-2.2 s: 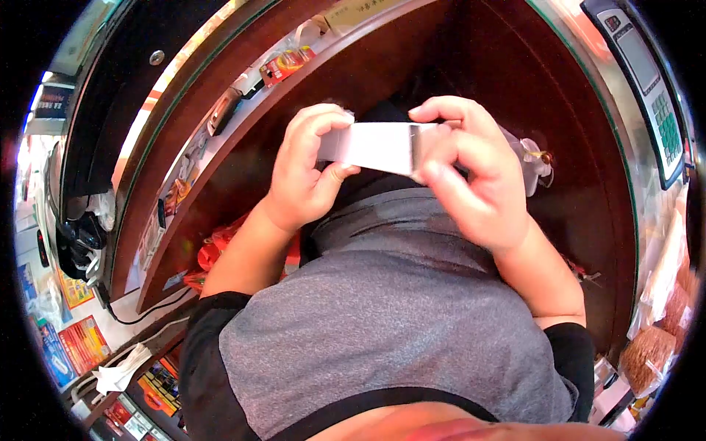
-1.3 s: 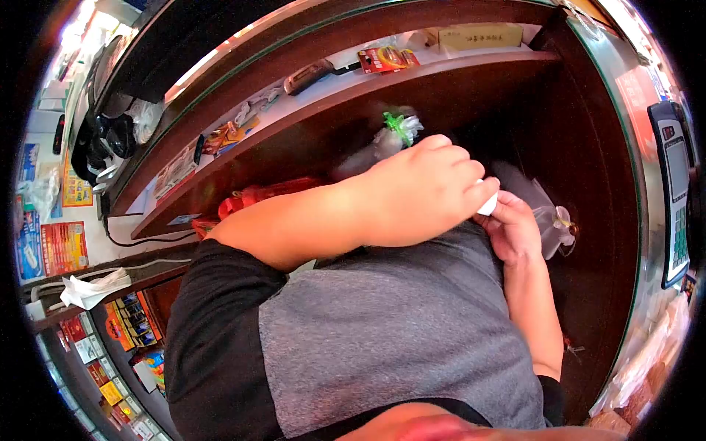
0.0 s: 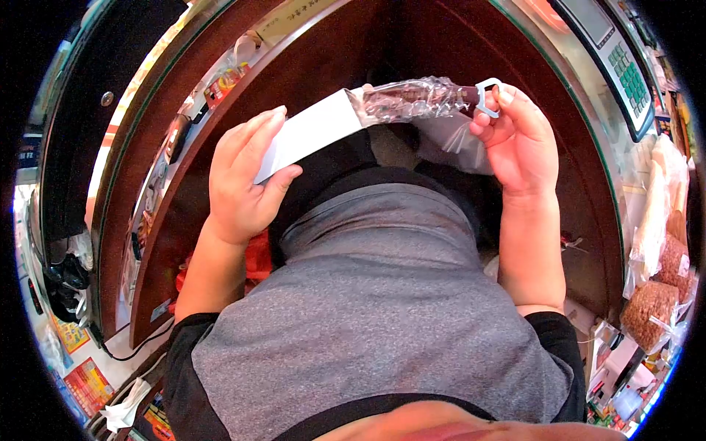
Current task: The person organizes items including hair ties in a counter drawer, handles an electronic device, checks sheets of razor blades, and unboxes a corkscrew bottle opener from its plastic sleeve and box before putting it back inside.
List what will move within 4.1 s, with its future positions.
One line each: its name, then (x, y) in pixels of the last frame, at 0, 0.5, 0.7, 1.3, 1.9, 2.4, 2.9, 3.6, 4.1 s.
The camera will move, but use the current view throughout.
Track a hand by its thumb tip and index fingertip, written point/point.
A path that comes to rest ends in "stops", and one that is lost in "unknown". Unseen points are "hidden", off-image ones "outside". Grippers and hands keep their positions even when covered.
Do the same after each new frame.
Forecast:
small white cardboard box: (309, 132) (278, 123) (270, 132) (351, 130) (349, 137) (349, 143) (359, 144) (379, 134) (378, 137)
brown-handled corkscrew bottle opener: (428, 100) (419, 95) (409, 129) (412, 143) (438, 117) (448, 116) (443, 118) stops
clear plastic sleeve: (410, 100) (393, 93) (381, 142) (390, 163) (389, 164) (389, 170) (392, 175) (399, 176) (399, 178)
left hand: (300, 166)/(282, 115) (262, 145)/(279, 115) (259, 148)/(303, 109) (377, 181)/(371, 160) (379, 183)/(373, 162) (377, 186)/(371, 167) (381, 186)/(378, 164) (399, 178)/(396, 157) (398, 181)/(401, 156)
right hand: (508, 93)/(498, 95) (514, 96)/(503, 98) (493, 104)/(483, 108) (470, 108)/(461, 107) (463, 105)/(422, 92) (478, 96)/(433, 84) (470, 96)/(428, 86) (466, 97)/(421, 86) (469, 95)/(426, 83)

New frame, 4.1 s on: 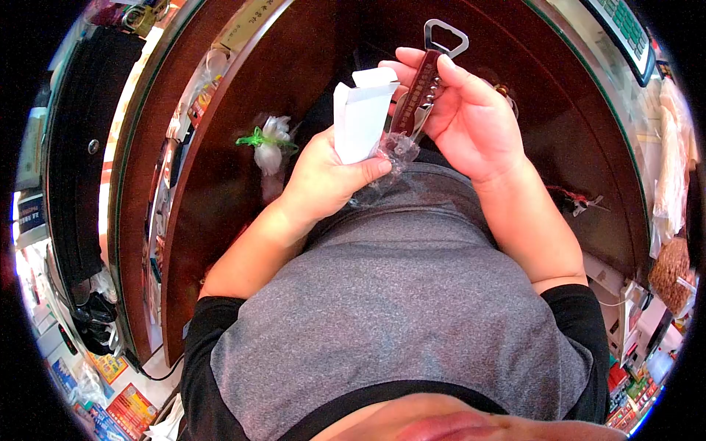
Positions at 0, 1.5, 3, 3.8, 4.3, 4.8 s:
small white cardboard box: (361, 121) (362, 126) (358, 117) (362, 108) (354, 100) (348, 92)
brown-handled corkscrew bottle opener: (422, 87) (406, 119) (437, 86) (406, 100) (403, 99) (393, 112)
clear plastic sleeve: (390, 161) (384, 166) (385, 157) (382, 165) (376, 164) (372, 166)
left hand: (389, 164)/(389, 137) (391, 168)/(380, 145) (384, 168)/(377, 142) (390, 154)/(387, 122) (387, 149)/(385, 112) (387, 139)/(378, 118)
right hand: (447, 57)/(398, 54) (392, 146)/(387, 134) (463, 53)/(427, 43) (418, 76)/(396, 74) (411, 83)/(385, 76) (412, 82)/(408, 67)

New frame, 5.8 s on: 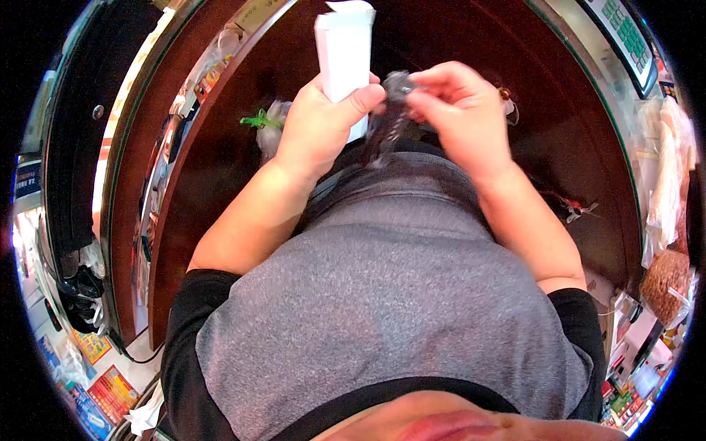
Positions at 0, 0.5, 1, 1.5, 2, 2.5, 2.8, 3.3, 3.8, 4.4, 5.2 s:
small white cardboard box: (345, 62) (355, 99) (354, 103) (366, 103) (373, 107) (370, 106) (367, 116) (372, 117) (376, 122) (381, 121) (202, 121)
brown-handled corkscrew bottle opener: (388, 121) (453, 64) (449, 67) (447, 64) (449, 66) hidden hidden hidden hidden hidden hidden
clear plastic sleeve: (387, 125) (455, 67) (451, 70) (449, 65) (451, 67) hidden hidden hidden hidden hidden hidden
left hand: (383, 94)/(374, 85) (378, 123)/(348, 81) (370, 122)/(342, 84) (375, 125)/(352, 88) (379, 132)/(357, 89) (374, 131)/(355, 88) (373, 136)/(355, 98) (390, 140)/(368, 98) (390, 144)/(370, 102) (386, 142)/(373, 97) (222, 140)/(176, 114)
right hand: (409, 97)/(410, 82) (513, 55)/(518, 36) (495, 54)/(502, 40) (496, 54)/(503, 42) (497, 58)/(506, 45) (411, 103)/(414, 94) (388, 123)/(390, 112) (394, 108)/(390, 80) (392, 112)/(381, 87) (397, 104)/(388, 93) (365, 136)/(357, 109)

